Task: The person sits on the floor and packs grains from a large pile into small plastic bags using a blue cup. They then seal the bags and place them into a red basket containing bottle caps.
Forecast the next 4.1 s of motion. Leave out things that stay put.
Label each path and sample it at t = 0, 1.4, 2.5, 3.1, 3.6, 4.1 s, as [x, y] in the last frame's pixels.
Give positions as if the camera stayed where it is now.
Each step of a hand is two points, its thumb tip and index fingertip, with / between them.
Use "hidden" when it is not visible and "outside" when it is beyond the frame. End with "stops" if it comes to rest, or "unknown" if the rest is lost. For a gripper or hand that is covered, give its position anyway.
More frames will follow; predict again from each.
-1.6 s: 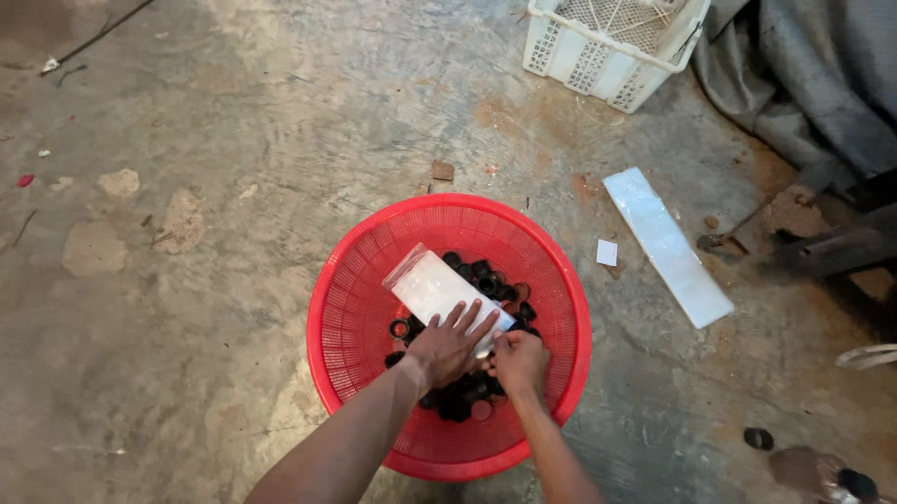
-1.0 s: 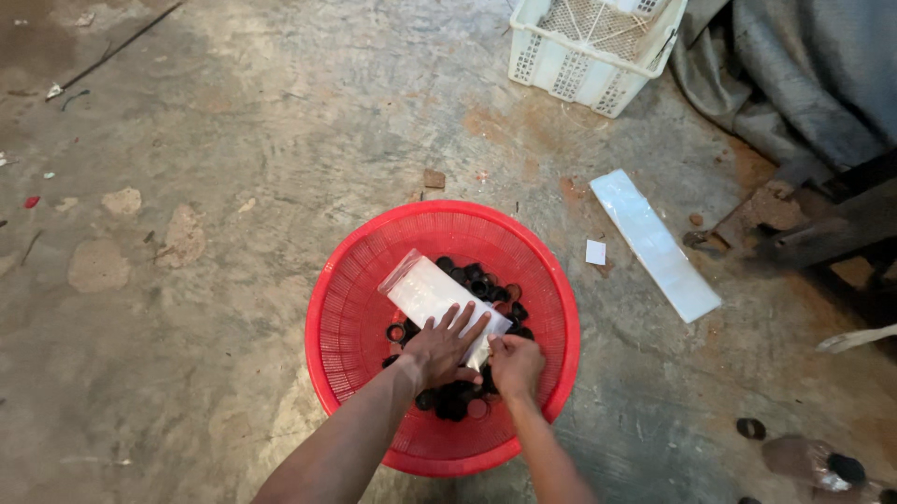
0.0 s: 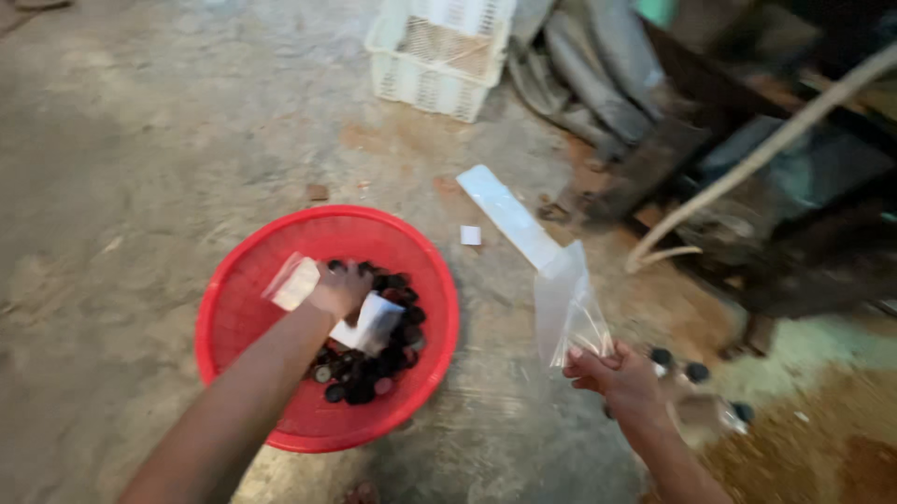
clear plastic bag: [569, 308] [658, 480] [676, 480] [660, 460] [664, 476] [706, 480]
left hand: [365, 341]/[382, 284] [655, 482]/[656, 442] outside/[700, 448] outside outside/[641, 488] [713, 487]/[667, 489]
right hand: [574, 361]/[583, 362] outside/[674, 483] outside/[683, 444] outside/[673, 457] outside/[673, 472] outside/[657, 466]

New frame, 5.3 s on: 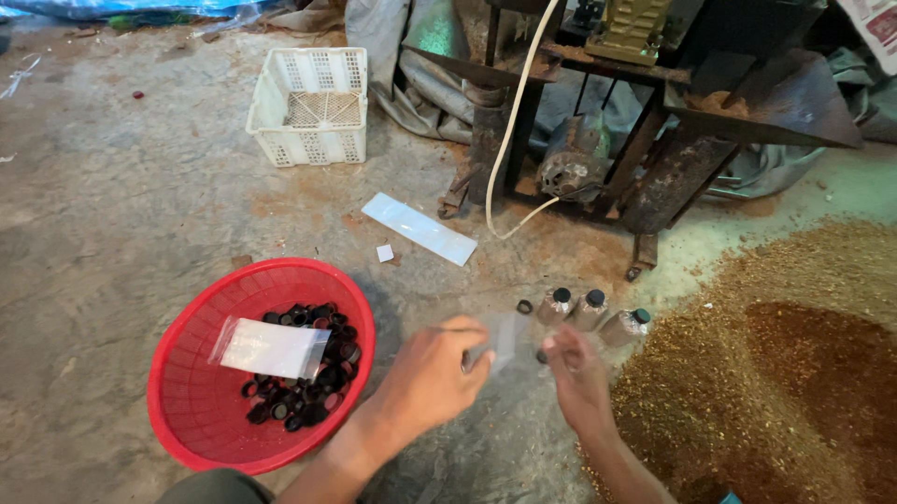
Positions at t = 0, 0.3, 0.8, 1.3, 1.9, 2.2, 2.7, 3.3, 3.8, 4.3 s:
clear plastic bag: [496, 343] [509, 359] [485, 353] [477, 348] [494, 347] [492, 355] [514, 374] [552, 352] [562, 360] [546, 372]
left hand: [491, 358]/[486, 354] [481, 397]/[485, 393] [482, 374]/[492, 351] [470, 354]/[475, 342] [477, 376]/[480, 326] [486, 367]/[481, 336] [497, 363]/[493, 368] [521, 442]/[527, 353] [510, 403]/[525, 387] [503, 386]/[507, 393]
right hand: [547, 352]/[550, 339] [506, 381]/[527, 341] [500, 410]/[535, 318] [538, 360]/[526, 355] [547, 349]/[542, 353] [525, 376]/[556, 307] [488, 402]/[500, 351] [549, 367]/[548, 324] [541, 384]/[556, 322] [542, 405]/[557, 336]

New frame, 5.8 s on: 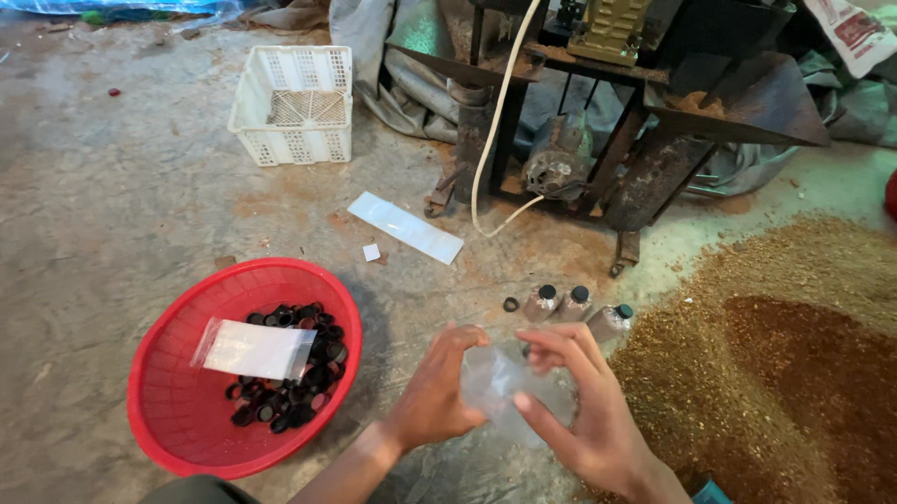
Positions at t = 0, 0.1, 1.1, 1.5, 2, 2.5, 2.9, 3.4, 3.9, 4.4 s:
clear plastic bag: [505, 389] [506, 391] [505, 401] [499, 394] [499, 391] [501, 388] [523, 364] [552, 380] [555, 366] [565, 396]
blue plastic cup: [711, 494] [711, 494] [711, 494] [711, 494] [711, 494] [711, 494] [711, 494] [711, 494] [711, 494] outside
left hand: [501, 417]/[489, 355] [495, 416]/[487, 364] [515, 436]/[511, 374] [511, 432]/[494, 369] [514, 417]/[492, 366] [533, 427]/[497, 363] [538, 384]/[523, 349] [562, 406]/[545, 368] [561, 388]/[545, 353] [570, 419]/[564, 380]
right hand: [529, 403]/[522, 341] [531, 386]/[522, 342] [521, 397]/[514, 337] [518, 417]/[503, 367] [528, 406]/[514, 378] [525, 398]/[509, 374] [553, 367]/[554, 347] [765, 465]/[711, 450] unknown

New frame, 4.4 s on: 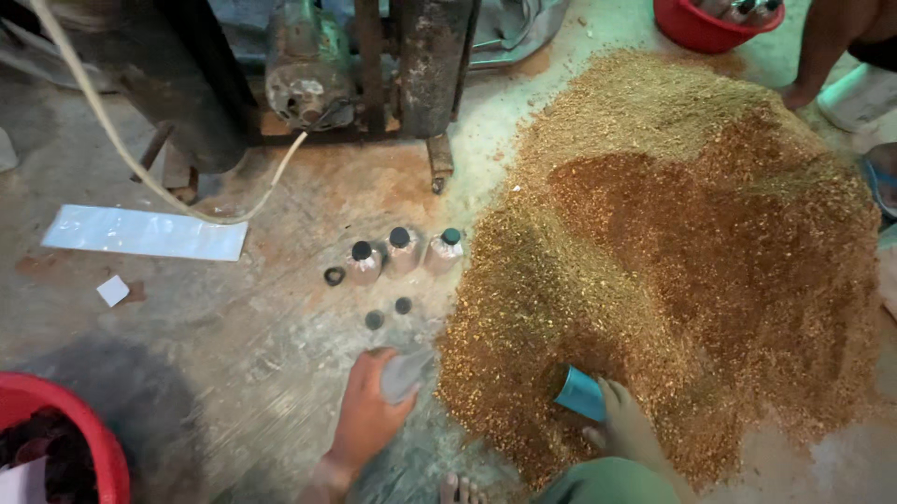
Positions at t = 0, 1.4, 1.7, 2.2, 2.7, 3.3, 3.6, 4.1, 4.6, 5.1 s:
clear plastic bag: [405, 374] [500, 376] [496, 355] [514, 356] [516, 369] [506, 373] [505, 373] [523, 343] [544, 324] [517, 319]
blue plastic cup: [584, 395] [547, 392] [562, 386] [615, 367] [582, 376] [550, 371] [546, 371] [569, 344] [597, 324] [589, 329]
left hand: [420, 394]/[398, 358] [505, 397]/[493, 359] [504, 381]/[490, 340] [532, 385]/[509, 344] [516, 395]/[511, 361] [508, 397]/[502, 365] [506, 395]/[501, 366] [532, 372]/[523, 328] [550, 354]/[537, 311] [542, 355]/[518, 307]
right hand: [579, 433]/[591, 373] [536, 414]/[556, 404] [537, 401]/[563, 377] [597, 414]/[608, 352] [583, 413]/[562, 353] [566, 407]/[535, 351] [561, 409]/[528, 350] [594, 379]/[553, 325] [642, 354]/[584, 308] [595, 391]/[575, 318]

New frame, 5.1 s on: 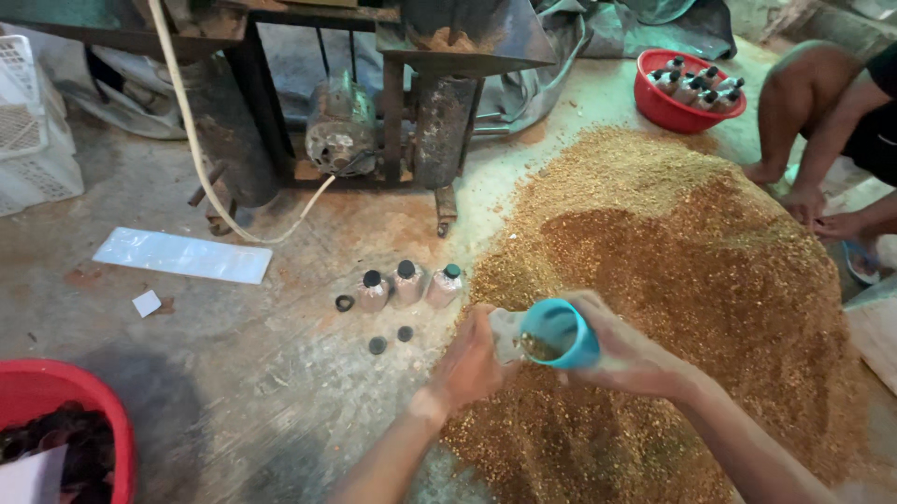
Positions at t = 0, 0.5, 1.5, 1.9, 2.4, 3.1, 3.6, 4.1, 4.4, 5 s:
clear plastic bag: [505, 336] [468, 352] [479, 352] [492, 360] [482, 370] [488, 378] [458, 352] [427, 342] [429, 346] [417, 350]
blue plastic cup: [561, 335] [514, 379] [533, 383] [533, 395] [554, 429] [554, 398] [523, 442] [485, 400] [548, 375] [491, 383]
left hand: [525, 370]/[505, 326] [482, 373]/[469, 352] [491, 356]/[481, 360] [487, 373]/[489, 365] [469, 388]/[477, 380] [477, 401]/[490, 378] [444, 373]/[457, 348] [410, 361]/[422, 329] [418, 365]/[422, 334] [402, 371]/[411, 336]
right hand: [567, 391]/[551, 329] [525, 421]/[489, 378] [540, 433]/[520, 390] [537, 449]/[512, 394] [539, 454]/[559, 428] [538, 421]/[555, 390] [532, 432]/[520, 441] [497, 390]/[487, 401] [555, 366]/[544, 381] [508, 375]/[493, 384]

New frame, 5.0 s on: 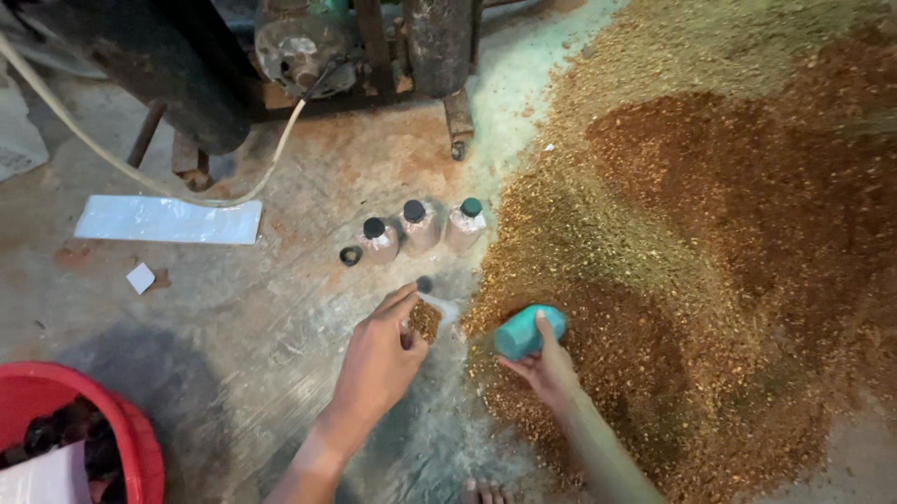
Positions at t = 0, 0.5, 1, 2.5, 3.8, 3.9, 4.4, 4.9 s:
clear plastic bag: [430, 318] [448, 317] [456, 323] [570, 348] [553, 333] [553, 334] [558, 340] [565, 348]
blue plastic cup: [528, 332] [515, 395] [597, 344] [638, 370] [608, 338] [610, 337] [621, 346] [625, 352]
left hand: [413, 346]/[421, 299] [427, 344]/[439, 300] [437, 350]/[449, 305] [572, 368]/[583, 359] [555, 369]/[561, 354] [558, 375]/[562, 349] [558, 372]/[565, 357] [552, 372]/[566, 367]
right hand: [548, 323]/[531, 329] [527, 393]/[500, 403] [607, 332]/[596, 346] [621, 414]/[645, 355] [615, 385]/[601, 314] [618, 386]/[603, 314] [627, 391]/[615, 321] [626, 401]/[613, 328]

